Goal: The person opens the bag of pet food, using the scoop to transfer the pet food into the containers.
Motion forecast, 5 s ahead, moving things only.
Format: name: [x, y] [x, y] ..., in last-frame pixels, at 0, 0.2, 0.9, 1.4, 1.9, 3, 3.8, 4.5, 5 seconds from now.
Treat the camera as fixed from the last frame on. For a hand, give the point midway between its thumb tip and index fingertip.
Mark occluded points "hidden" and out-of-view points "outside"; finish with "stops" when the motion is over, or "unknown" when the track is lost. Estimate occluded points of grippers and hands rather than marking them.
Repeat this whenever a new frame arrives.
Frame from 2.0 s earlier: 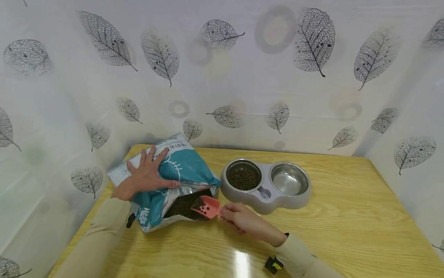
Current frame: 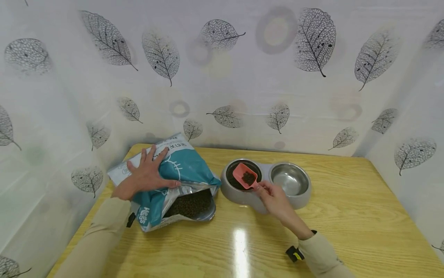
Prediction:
pink plastic scoop: [246, 177] [250, 176] [258, 168] [235, 194] [216, 210] [205, 211] [207, 209] [212, 192] [234, 176]
right hand: [254, 189] [256, 187] [266, 182] [248, 202] [230, 216] [211, 221] [217, 221] [227, 209] [244, 191]

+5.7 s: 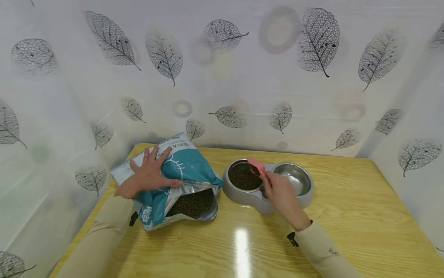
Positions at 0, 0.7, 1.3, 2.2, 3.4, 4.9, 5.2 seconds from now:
pink plastic scoop: [257, 167] [245, 175] [220, 206] [211, 211] [208, 207] [248, 172] [249, 174]
right hand: [264, 181] [256, 185] [234, 212] [221, 216] [222, 215] [256, 183] [256, 185]

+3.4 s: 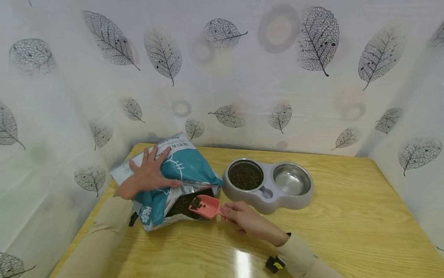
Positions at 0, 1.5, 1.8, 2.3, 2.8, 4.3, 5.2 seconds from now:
pink plastic scoop: [207, 207] [248, 172] [249, 174] [251, 171] [249, 175] [204, 208] [203, 198]
right hand: [221, 215] [256, 182] [255, 185] [258, 185] [256, 186] [213, 216] [218, 212]

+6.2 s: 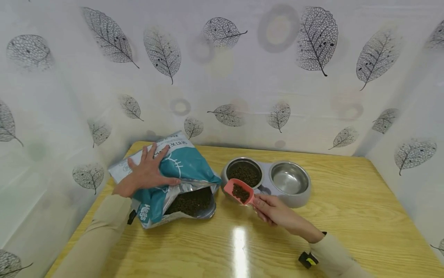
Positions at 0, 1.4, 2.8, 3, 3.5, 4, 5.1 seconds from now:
pink plastic scoop: [241, 192] [299, 178] [244, 201] [232, 205] [212, 211] [201, 206] [203, 202]
right hand: [255, 206] [308, 195] [257, 210] [247, 216] [221, 219] [208, 215] [217, 214]

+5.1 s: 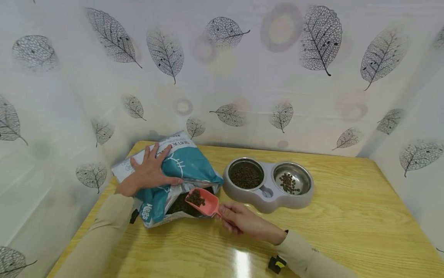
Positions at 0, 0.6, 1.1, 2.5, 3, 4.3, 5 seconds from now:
pink plastic scoop: [205, 202] [216, 194] [251, 185] [301, 179] [304, 176] [225, 208] [210, 210]
right hand: [218, 214] [231, 207] [266, 201] [310, 193] [312, 191] [241, 219] [220, 216]

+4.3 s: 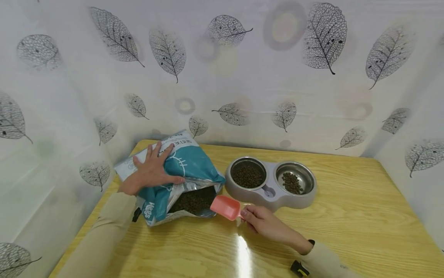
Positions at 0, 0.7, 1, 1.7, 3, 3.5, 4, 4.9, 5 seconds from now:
pink plastic scoop: [227, 208] [212, 209] [205, 206] [210, 203] [271, 181] [305, 176] [302, 176] [271, 188] [263, 191]
right hand: [243, 219] [222, 215] [214, 214] [223, 214] [283, 195] [316, 188] [311, 193] [285, 201] [277, 205]

